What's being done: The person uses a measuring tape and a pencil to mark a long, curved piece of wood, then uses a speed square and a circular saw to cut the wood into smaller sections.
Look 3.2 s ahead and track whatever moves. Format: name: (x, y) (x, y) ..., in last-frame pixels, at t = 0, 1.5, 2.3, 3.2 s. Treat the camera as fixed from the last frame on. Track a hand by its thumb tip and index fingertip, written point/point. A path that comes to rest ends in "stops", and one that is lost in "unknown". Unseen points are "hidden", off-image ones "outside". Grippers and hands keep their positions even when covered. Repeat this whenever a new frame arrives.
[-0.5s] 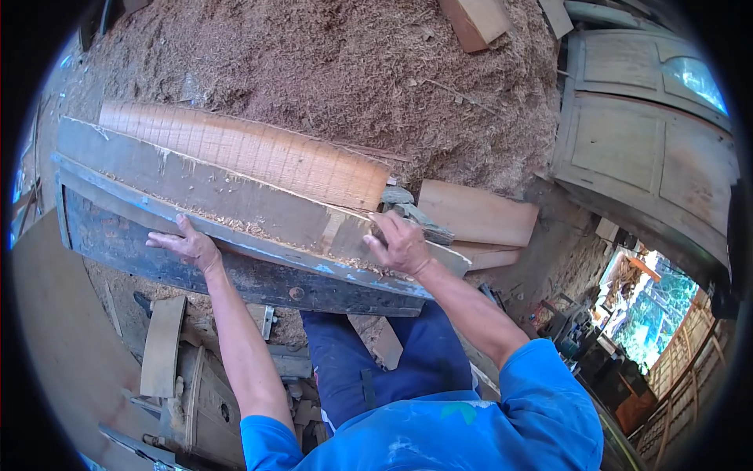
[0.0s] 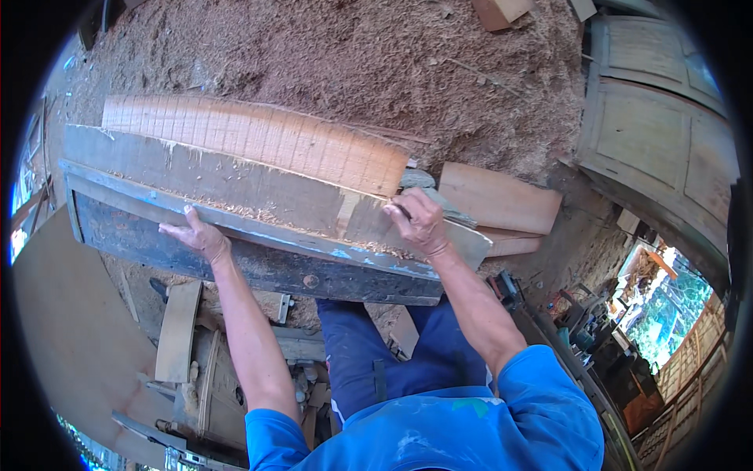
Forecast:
long reddish wooden plank with saw marks: (259, 138) (248, 142) (248, 141) (252, 122)
left hand: (187, 205)/(164, 225) (179, 226)/(162, 228) (192, 218)/(172, 201) (234, 207)/(181, 189)
right hand: (387, 209)/(396, 203) (384, 206)/(393, 203) (384, 209)/(390, 197) (391, 196)/(386, 158)

